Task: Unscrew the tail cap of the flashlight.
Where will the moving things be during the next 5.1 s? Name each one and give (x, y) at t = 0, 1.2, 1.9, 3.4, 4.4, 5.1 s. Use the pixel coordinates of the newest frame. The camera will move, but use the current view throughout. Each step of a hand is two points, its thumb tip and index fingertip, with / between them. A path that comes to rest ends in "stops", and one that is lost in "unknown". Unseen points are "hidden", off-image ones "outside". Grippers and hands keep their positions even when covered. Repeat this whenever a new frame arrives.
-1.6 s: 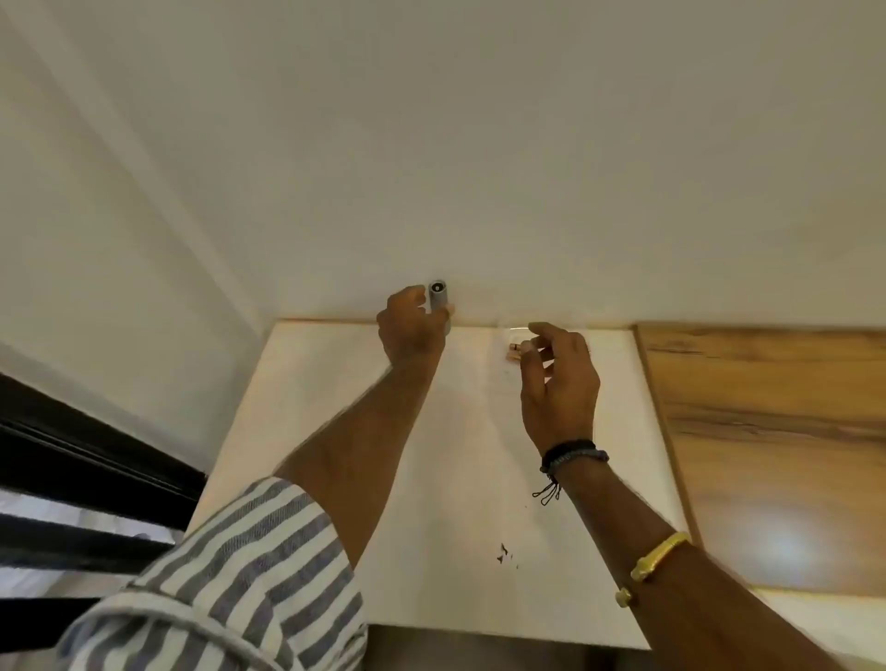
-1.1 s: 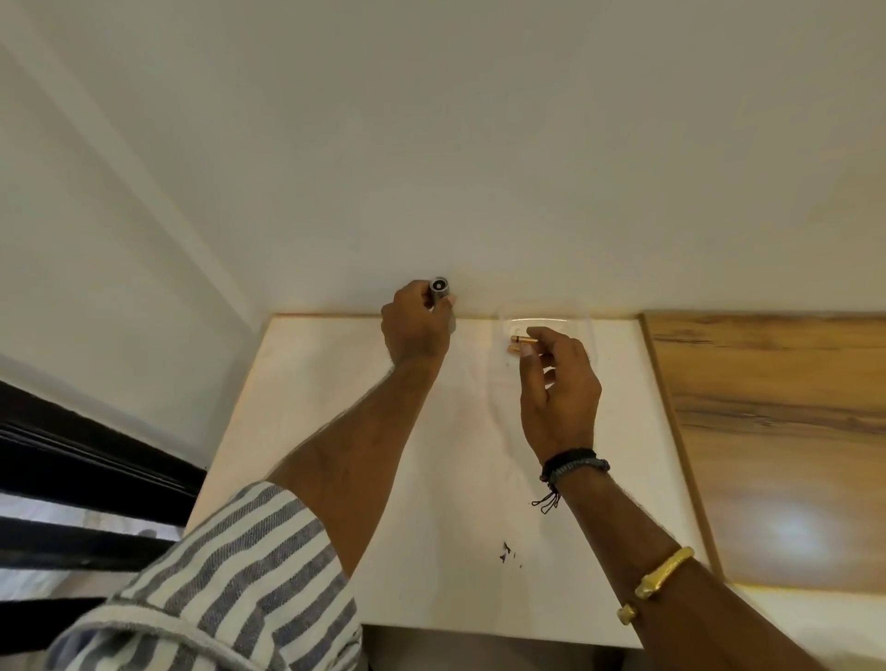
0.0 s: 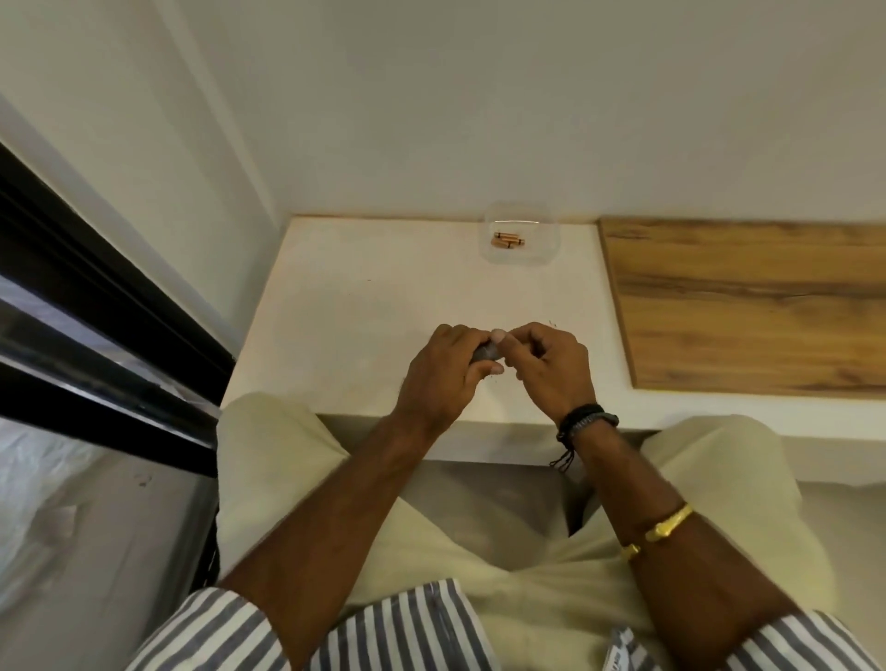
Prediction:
left hand: (496, 360)/(488, 341) (499, 367)/(494, 359) stops
right hand: (502, 328)/(502, 344) (512, 329)/(516, 360) (519, 338)/(512, 353) (510, 344)/(506, 349) (500, 347)/(506, 331) (506, 340)/(504, 344)

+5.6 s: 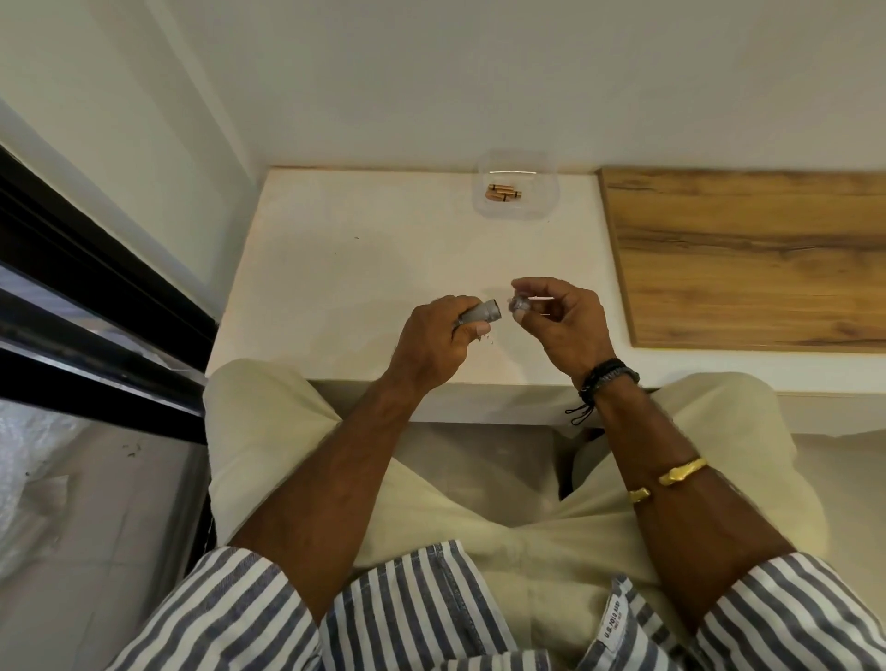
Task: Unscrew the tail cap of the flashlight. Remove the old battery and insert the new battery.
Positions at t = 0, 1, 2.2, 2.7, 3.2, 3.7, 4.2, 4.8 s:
grey flashlight body: (473, 315) (476, 304) (443, 260) stops
grey flashlight tail cap: (519, 304) (552, 291) hidden hidden hidden (550, 296) stops
black battery holder: hidden (493, 293) (516, 292) (516, 290) (519, 285) (480, 301) (477, 315) (476, 332)
left hand: (483, 322)/(478, 311) (485, 316)/(487, 298) (446, 268)/(446, 251) (441, 266)/(438, 252) (415, 258)/(401, 235) (472, 293)/(472, 278) (473, 304)/(478, 297) (476, 318)/(479, 315)
right hand: (517, 311)/(516, 287) (549, 292)/(562, 277) (527, 298)/(522, 290) (527, 299)/(521, 290) (531, 293)/(529, 286) (497, 308)/(491, 309) (494, 321)/(489, 312) (486, 334)/(476, 329)

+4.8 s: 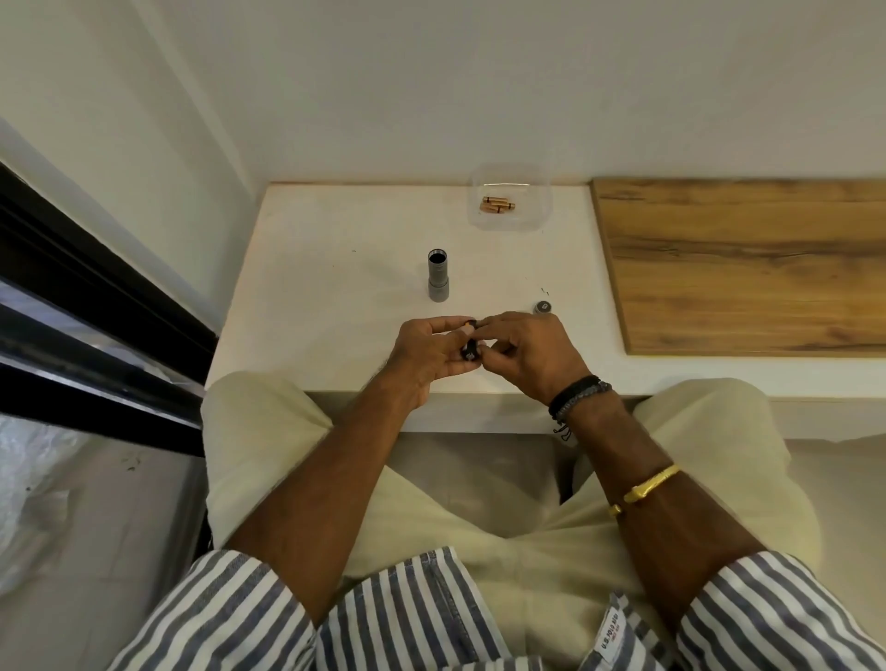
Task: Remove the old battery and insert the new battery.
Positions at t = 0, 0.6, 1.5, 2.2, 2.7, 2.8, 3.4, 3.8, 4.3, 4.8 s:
black battery holder: (471, 342) (472, 325) (475, 326) (477, 328) (484, 334) (485, 334) (485, 329) (473, 323) (477, 324) (484, 327)
black and copper battery: (478, 324) (482, 323) (553, 308) stops
copper battery: hidden hidden (480, 325) (483, 331) (491, 340) (492, 341) (513, 315) (526, 298) (566, 308) (566, 309)
left hand: (471, 328)/(474, 325) (465, 315)/(470, 308) (467, 323)/(479, 302) (476, 329)/(485, 307) (486, 335)/(492, 311) (487, 337)/(493, 311) (489, 329)/(487, 307) (468, 320)/(471, 302) (473, 321)/(481, 303) (481, 327)/(488, 302)
right hand: (481, 344)/(471, 339) (493, 329)/(485, 326) (559, 315)/(560, 312) (492, 317)/(495, 307) (492, 324)/(492, 310) (493, 327)/(493, 312) (499, 319)/(494, 311) (534, 309)/(540, 298) (566, 309)/(572, 310) (526, 309)/(522, 302)

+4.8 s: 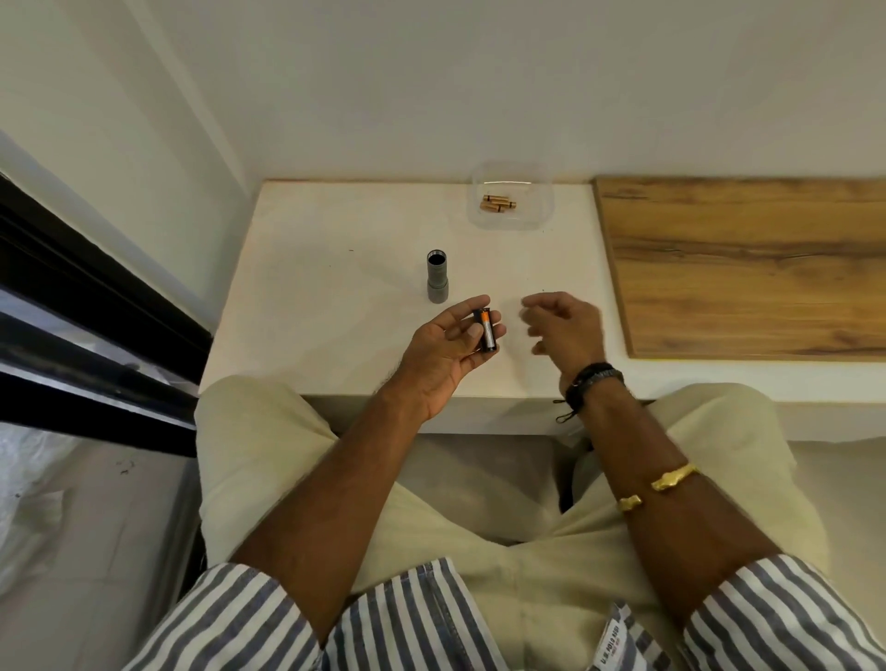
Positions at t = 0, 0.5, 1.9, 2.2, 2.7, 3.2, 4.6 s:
black battery holder: (485, 331) (483, 336) (484, 317) (485, 322) (485, 316) (467, 274) (466, 300)
silver and orange battery: (487, 329) (489, 338) (566, 290) (585, 303) (576, 312) hidden hidden
gold and black battery: (504, 203) (504, 203) (504, 203) (504, 203) (504, 203) (504, 203) (493, 291)
left hand: (481, 330)/(488, 305) (483, 335)/(488, 310) (481, 314)/(484, 300) (480, 317)/(484, 305) (477, 310)/(483, 298) (456, 265)/(461, 254) (459, 295)/(464, 283)
right hand: (527, 311)/(523, 305) (491, 324)/(489, 317) (568, 307)/(576, 298) (588, 310)/(592, 304) (579, 310)/(582, 306) (515, 210)/(512, 205) (501, 285)/(502, 284)

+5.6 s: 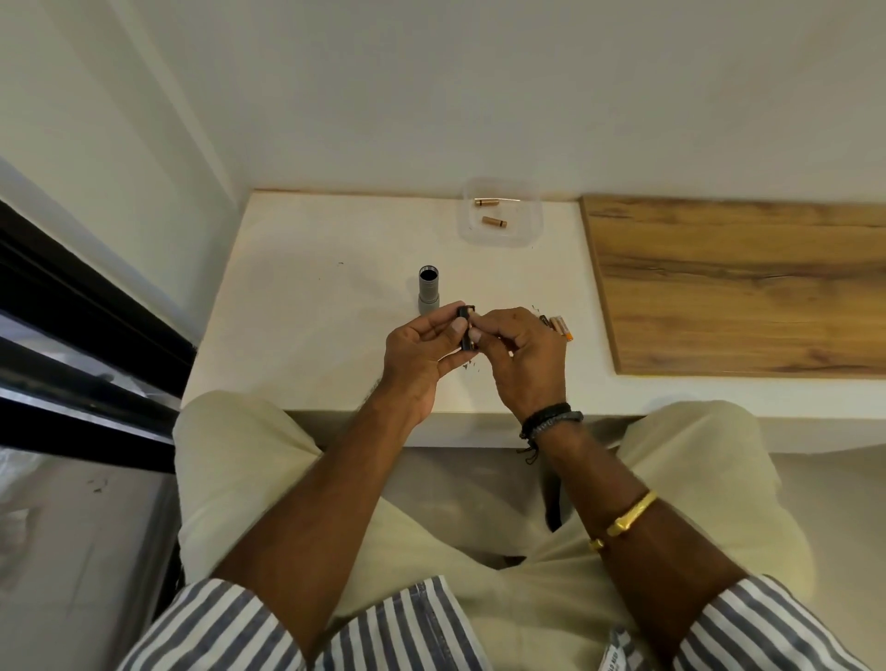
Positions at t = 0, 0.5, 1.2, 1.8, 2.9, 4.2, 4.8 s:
gold and black battery: (494, 221) (494, 221) (490, 219) (487, 245) (473, 343) (460, 329) (451, 323)
left hand: (460, 324)/(463, 309) (456, 316)/(464, 312) (456, 319)/(464, 303) (450, 313)/(463, 304) (466, 334)/(478, 327) (460, 329)/(470, 323) (449, 329)/(459, 319)
right hand: (480, 330)/(476, 317) (499, 274)/(499, 265) (497, 215)/(507, 207) (499, 255)/(495, 245) (490, 338)/(479, 334) (485, 305)/(495, 277) (495, 207)/(483, 201)

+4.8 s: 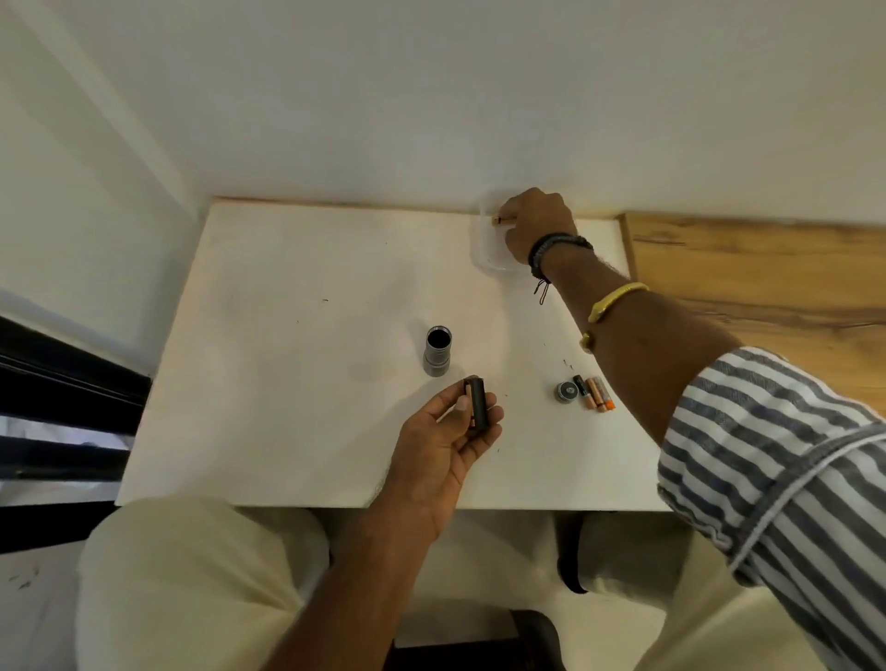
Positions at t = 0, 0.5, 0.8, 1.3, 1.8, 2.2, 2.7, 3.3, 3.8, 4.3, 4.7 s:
grey flashlight body: (438, 351) (438, 351) (438, 351) (438, 351) (438, 351) (438, 351) (438, 351) (445, 369) (470, 425) (479, 433) (479, 430)
black battery holder: (476, 404) (480, 404) (489, 414) (511, 438) (492, 435) (501, 437) (522, 438) (528, 412) (523, 425) (508, 431) hidden
gold and black battery: (503, 220) (521, 220) (531, 327) (524, 433) (500, 429) hidden hidden hidden hidden hidden hidden
left hand: (464, 403)/(476, 386) (468, 403)/(479, 381) (479, 416)/(488, 391) (503, 445)/(508, 411) (486, 435)/(493, 407) (494, 439)/(492, 408) (435, 390)/(420, 376) (455, 371)/(443, 351) (480, 440)/(471, 404) (486, 449)/(484, 416) (480, 445)/(485, 414)
right hand: (519, 229)/(504, 218) (531, 234)/(513, 213) (530, 328)/(537, 312) (527, 434)/(532, 414) (508, 452)/(498, 433) (502, 457)/(507, 407) (527, 425)/(537, 413) (535, 418)/(548, 383) (550, 431)/(546, 407) (518, 443)/(521, 430) (575, 402)/(573, 396)

